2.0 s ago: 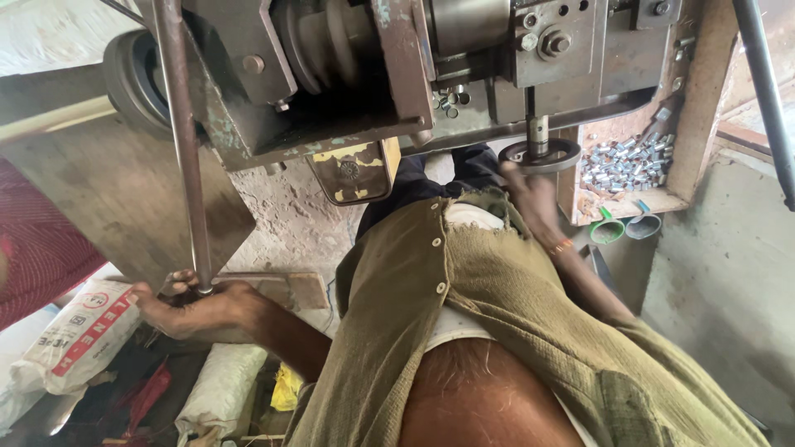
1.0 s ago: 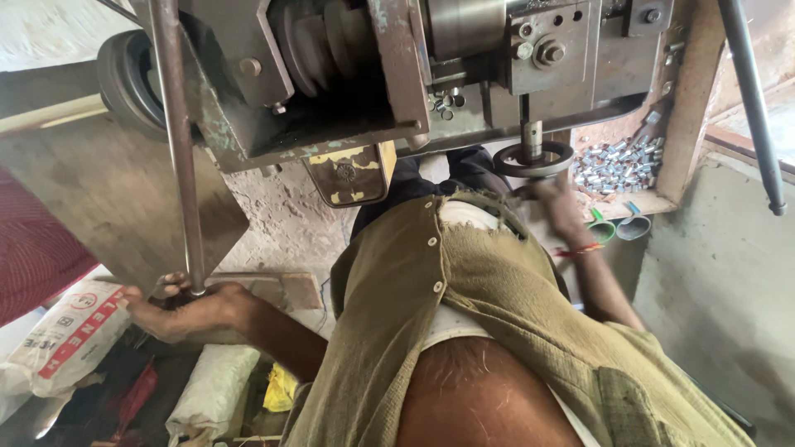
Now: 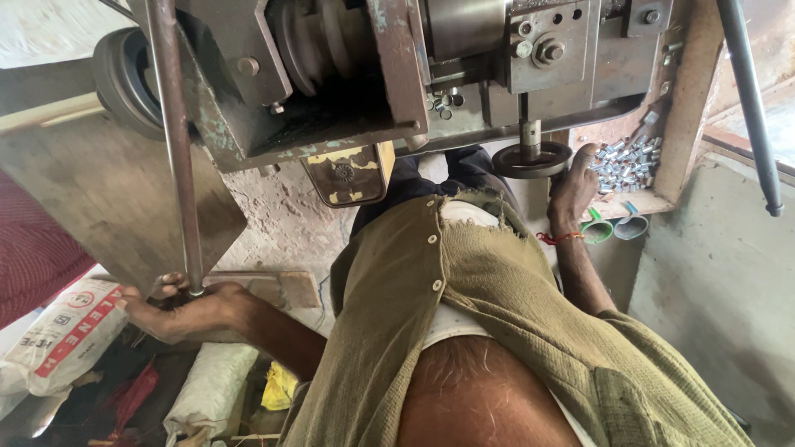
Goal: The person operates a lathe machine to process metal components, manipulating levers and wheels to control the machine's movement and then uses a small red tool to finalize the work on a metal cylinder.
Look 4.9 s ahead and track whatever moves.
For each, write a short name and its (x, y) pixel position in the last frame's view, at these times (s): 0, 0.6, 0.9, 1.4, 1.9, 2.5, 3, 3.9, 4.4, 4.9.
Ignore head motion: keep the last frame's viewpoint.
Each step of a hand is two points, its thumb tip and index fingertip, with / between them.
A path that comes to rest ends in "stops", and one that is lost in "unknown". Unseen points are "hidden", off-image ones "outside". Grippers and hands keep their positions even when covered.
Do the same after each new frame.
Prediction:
left hand: (128, 309)/(134, 287) (129, 303)/(131, 284) (143, 306)/(148, 284) (124, 304)/(131, 286) (125, 305)/(133, 281) (123, 302)/(130, 285) (135, 304)/(144, 285) (123, 305)/(132, 285) (125, 308)/(132, 285) (129, 293)/(135, 281)
right hand: (596, 148)/(560, 184) (541, 183)/(529, 187) (530, 159)/(519, 154) (524, 160)/(525, 155) (593, 154)/(548, 173) (490, 167)/(487, 171) (510, 165)/(504, 164) (563, 158)/(534, 169) (598, 153)/(552, 167) (509, 160)/(502, 169)

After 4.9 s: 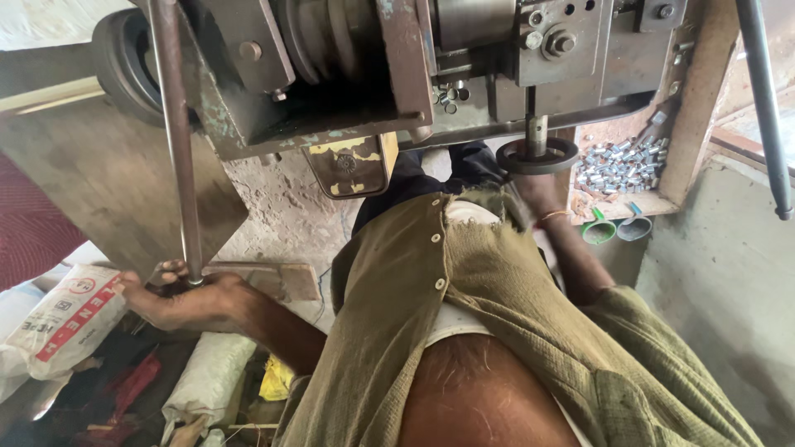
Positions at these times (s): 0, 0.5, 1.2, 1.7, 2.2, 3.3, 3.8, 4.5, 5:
left hand: (128, 286)/(134, 274) (138, 303)/(145, 286) (123, 301)/(133, 278) (126, 295)/(138, 281) (127, 297)/(135, 280) (125, 297)/(138, 278) (127, 298)/(136, 278) (126, 298)/(138, 278) (139, 309)/(149, 286)
right hand: (512, 153)/(504, 162) (524, 154)/(521, 148) (521, 167)/(517, 164) (603, 146)/(560, 173) (496, 165)/(495, 174) (527, 154)/(529, 147) (598, 143)/(553, 151) (497, 155)/(498, 159) (529, 156)/(523, 152)

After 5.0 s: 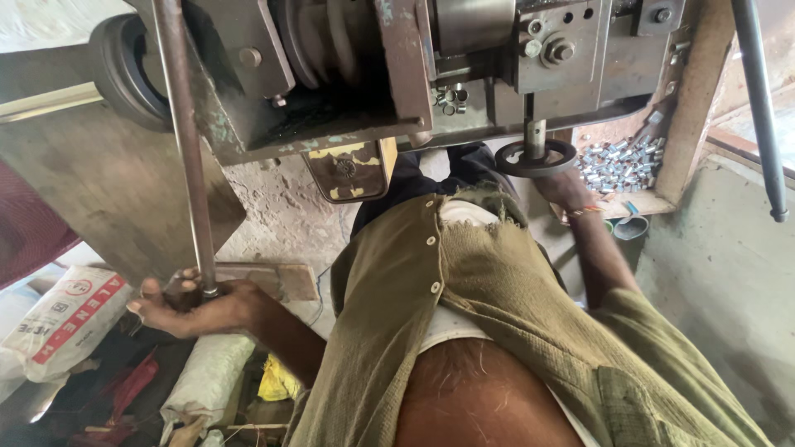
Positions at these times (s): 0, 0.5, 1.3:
left hand: (139, 309)/(149, 286) (121, 304)/(131, 282) (126, 302)/(135, 281)
right hand: (530, 160)/(523, 157) (536, 157)/(532, 147) (609, 151)/(563, 165)

